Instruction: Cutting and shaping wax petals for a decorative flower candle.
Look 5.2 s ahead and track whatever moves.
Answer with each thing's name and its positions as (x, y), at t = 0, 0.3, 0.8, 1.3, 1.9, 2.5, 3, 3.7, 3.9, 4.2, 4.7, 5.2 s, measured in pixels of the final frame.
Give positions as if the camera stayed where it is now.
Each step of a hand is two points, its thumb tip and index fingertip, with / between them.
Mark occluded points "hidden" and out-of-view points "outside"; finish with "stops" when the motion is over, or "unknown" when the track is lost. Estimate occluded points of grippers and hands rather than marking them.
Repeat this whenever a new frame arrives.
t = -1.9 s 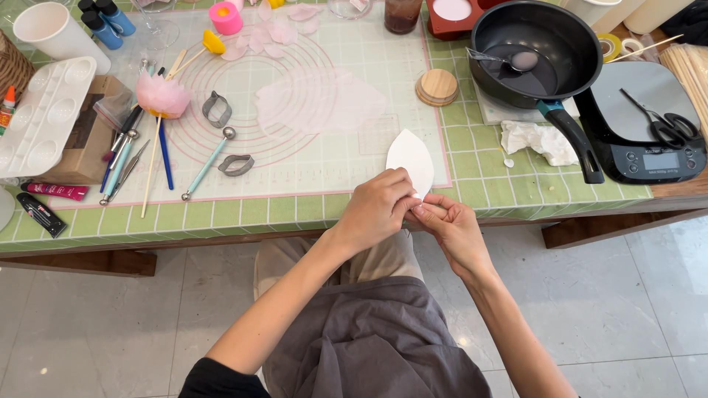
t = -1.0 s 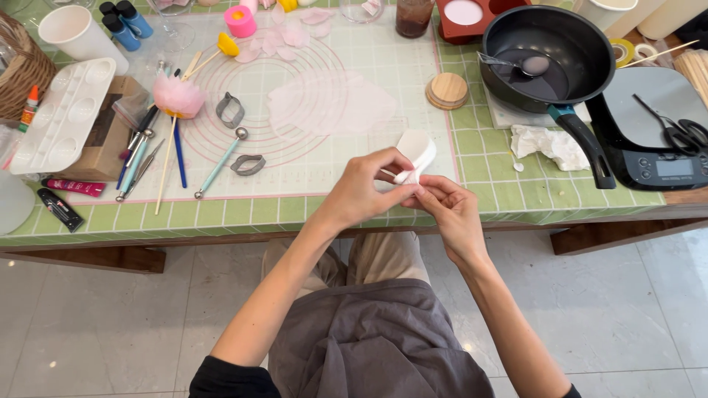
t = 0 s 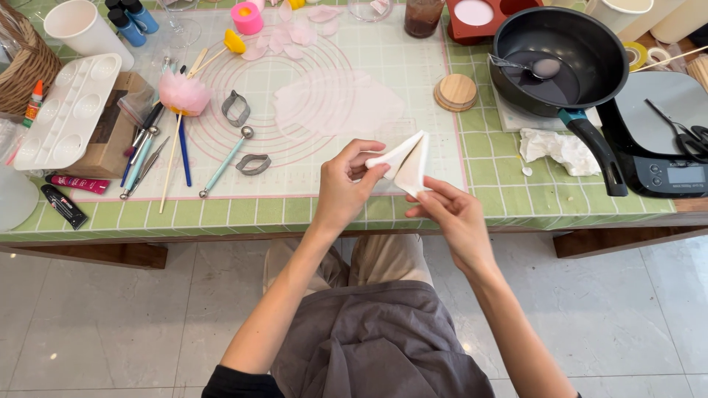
white leaf-shaped veiner mold, top half: (395, 153) (400, 149) (382, 179) stops
white leaf-shaped veiner mold, bottom half: (413, 169) (441, 171) (443, 173) (437, 165) stops
small pale pink wax petal: (408, 177) (446, 185) (444, 188) (434, 180) (441, 178) (440, 184) (414, 158) (430, 215) (427, 218) (430, 226) (442, 224) (456, 229)
teal ball-tipped modelling tool: (226, 163) (226, 163) (226, 163) (226, 163) (226, 163) (226, 163) (226, 163) (226, 163) (226, 163) (227, 155) (401, 224) (418, 224)
left hand: (390, 167)/(384, 152) (394, 159)/(395, 147) (386, 213)/(375, 198) (431, 200)/(432, 184) (436, 191)/(432, 189) (438, 197)/(434, 193) (404, 155)/(408, 157) (388, 245)/(384, 217) (222, 167)/(215, 156) (220, 164)/(218, 160) (400, 227)/(395, 221) (410, 229)/(413, 226)
right hand: (422, 195)/(418, 178) (462, 208)/(451, 195) (458, 215)/(448, 204) (439, 205)/(434, 195) (441, 207)/(437, 198) (446, 213)/(439, 201) (468, 206)/(457, 216) (486, 179)/(408, 147) (484, 179)/(402, 150) (496, 186)/(405, 154) (506, 187)/(422, 152) (530, 202)/(450, 159)

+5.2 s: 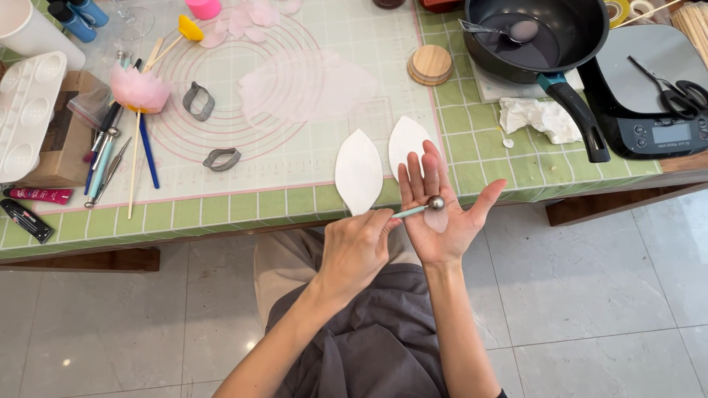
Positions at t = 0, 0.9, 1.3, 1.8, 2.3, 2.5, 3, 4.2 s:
teal ball-tipped modelling tool: (395, 217) (395, 217) (384, 205) (387, 224) (391, 227) stops
left hand: (388, 222)/(391, 219) (400, 221)/(386, 222) (392, 211)/(386, 213) (390, 231)/(382, 225) (395, 232)/(389, 229) (397, 228)/(385, 234) (400, 224)/(389, 223) (396, 217)/(391, 233)
right hand: (510, 185)/(426, 145) (470, 176)/(429, 151) (474, 169)/(423, 148) (489, 177)/(422, 154) (489, 174)/(418, 153) (494, 178)/(415, 158) (493, 174)/(422, 152) (493, 178)/(424, 160)

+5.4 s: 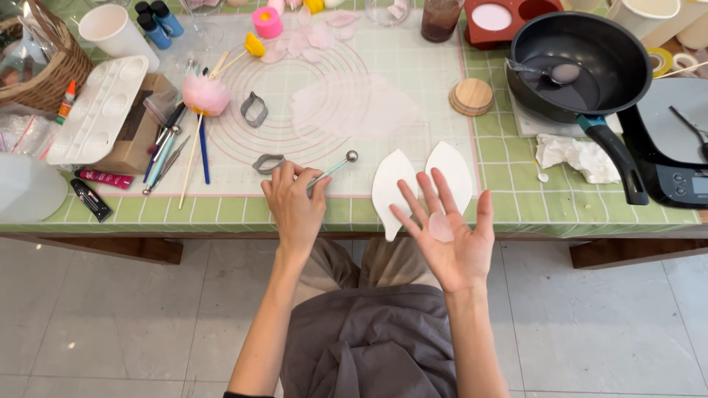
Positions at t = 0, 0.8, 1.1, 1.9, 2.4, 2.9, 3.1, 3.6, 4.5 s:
small pale pink wax petal: (441, 227) (408, 220) (403, 220) (406, 226) (399, 227) (395, 218) (395, 216) (398, 221) (399, 222)
teal ball-tipped modelling tool: (325, 175) (314, 164) stops
left hand: (328, 178)/(320, 175) (403, 211)/(393, 209) (394, 210)/(386, 210) (392, 222)/(396, 204) (388, 221)/(395, 210) (387, 211)/(390, 206) (383, 210)/(387, 201) (392, 216)/(394, 206) (391, 216)/(396, 197)
right hand: (493, 191)/(434, 169) (433, 203)/(402, 189) (416, 223)/(402, 209) (416, 226)/(402, 223) (405, 224)/(390, 224) (404, 219)/(390, 218) (406, 219)/(393, 217) (405, 220)/(395, 211) (410, 219)/(398, 213)

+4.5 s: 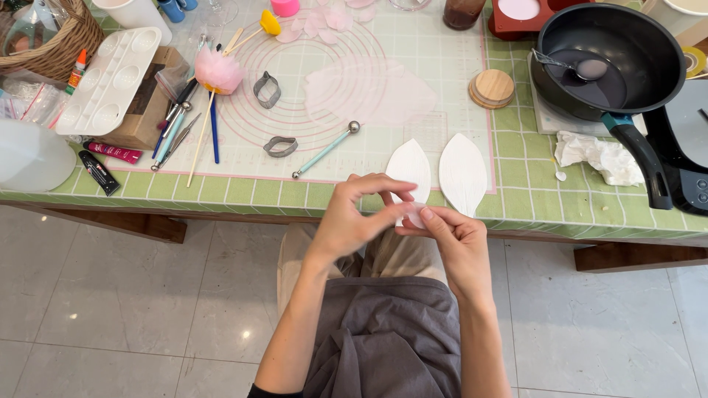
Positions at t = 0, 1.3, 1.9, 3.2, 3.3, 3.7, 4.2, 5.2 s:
small pale pink wax petal: (415, 217) (410, 195) hidden hidden hidden hidden hidden hidden
thin pale pink wax sheet: (370, 93) (370, 93) (370, 93) (370, 93) (370, 93) (370, 93) (383, 96) (378, 70)
left hand: (408, 211)/(415, 191) (408, 195)/(407, 157) (330, 25)/(327, 10) (325, 143)/(325, 128) (324, 142)/(325, 126) (324, 145)/(321, 128) (327, 134)/(326, 114) (375, 40)/(376, 24)
right hand: (426, 213)/(413, 207) (419, 205)/(413, 194) (491, 93)/(489, 81) (471, 109)/(469, 111) (470, 110)/(469, 112) (470, 110)/(469, 106) (355, 160)/(349, 145) (393, 86)/(392, 81)

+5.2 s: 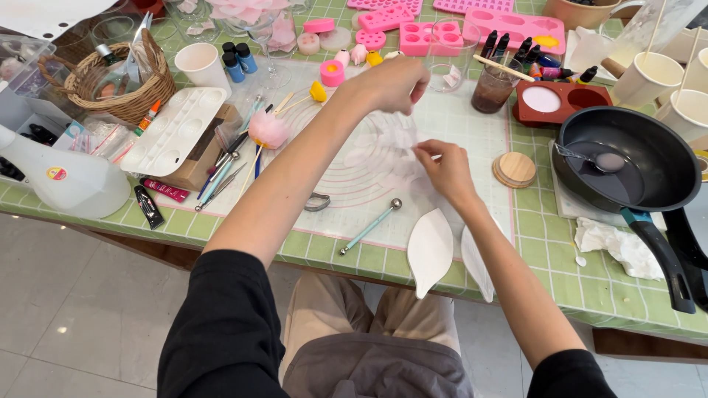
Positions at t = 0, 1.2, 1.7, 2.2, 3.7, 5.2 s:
thin pale pink wax sheet: (405, 138) (485, 99) (467, 111) (424, 73) (477, 89) (597, 102)
left hand: (404, 112)/(407, 100) (487, 44)/(496, 27) (464, 144)/(462, 120) (427, 98)/(421, 82) (489, 104)/(479, 99) (598, 92)/(603, 75)
right hand: (416, 152)/(416, 147) (486, 124)/(473, 131) (476, 104)/(468, 102) (442, 180)/(450, 168) (503, 82)/(501, 77) (635, 118)/(555, 125)

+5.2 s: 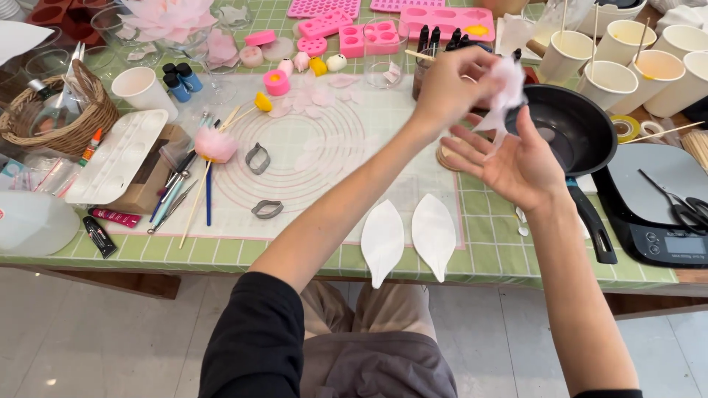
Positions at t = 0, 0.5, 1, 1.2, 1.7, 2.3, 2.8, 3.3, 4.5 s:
thin pale pink wax sheet: (502, 91) (515, 125) (525, 105) (563, 102) (550, 145) (550, 160) (548, 162) stops
left hand: (501, 82)/(503, 67) (527, 146)/(531, 85) (517, 116)/(514, 97) (493, 103)/(494, 58) (400, 119)/(401, 103) (376, 119)/(378, 108) (332, 160)/(340, 156) (371, 182)/(380, 179) (372, 170)/(368, 166)
right hand: (529, 102)/(467, 115) (531, 113)/(499, 109) (537, 108)/(514, 107) (566, 95)/(557, 92) (545, 152)/(556, 140) (552, 165)/(548, 158) (521, 148)/(520, 143) (485, 208)/(483, 202) (494, 205)/(490, 202)

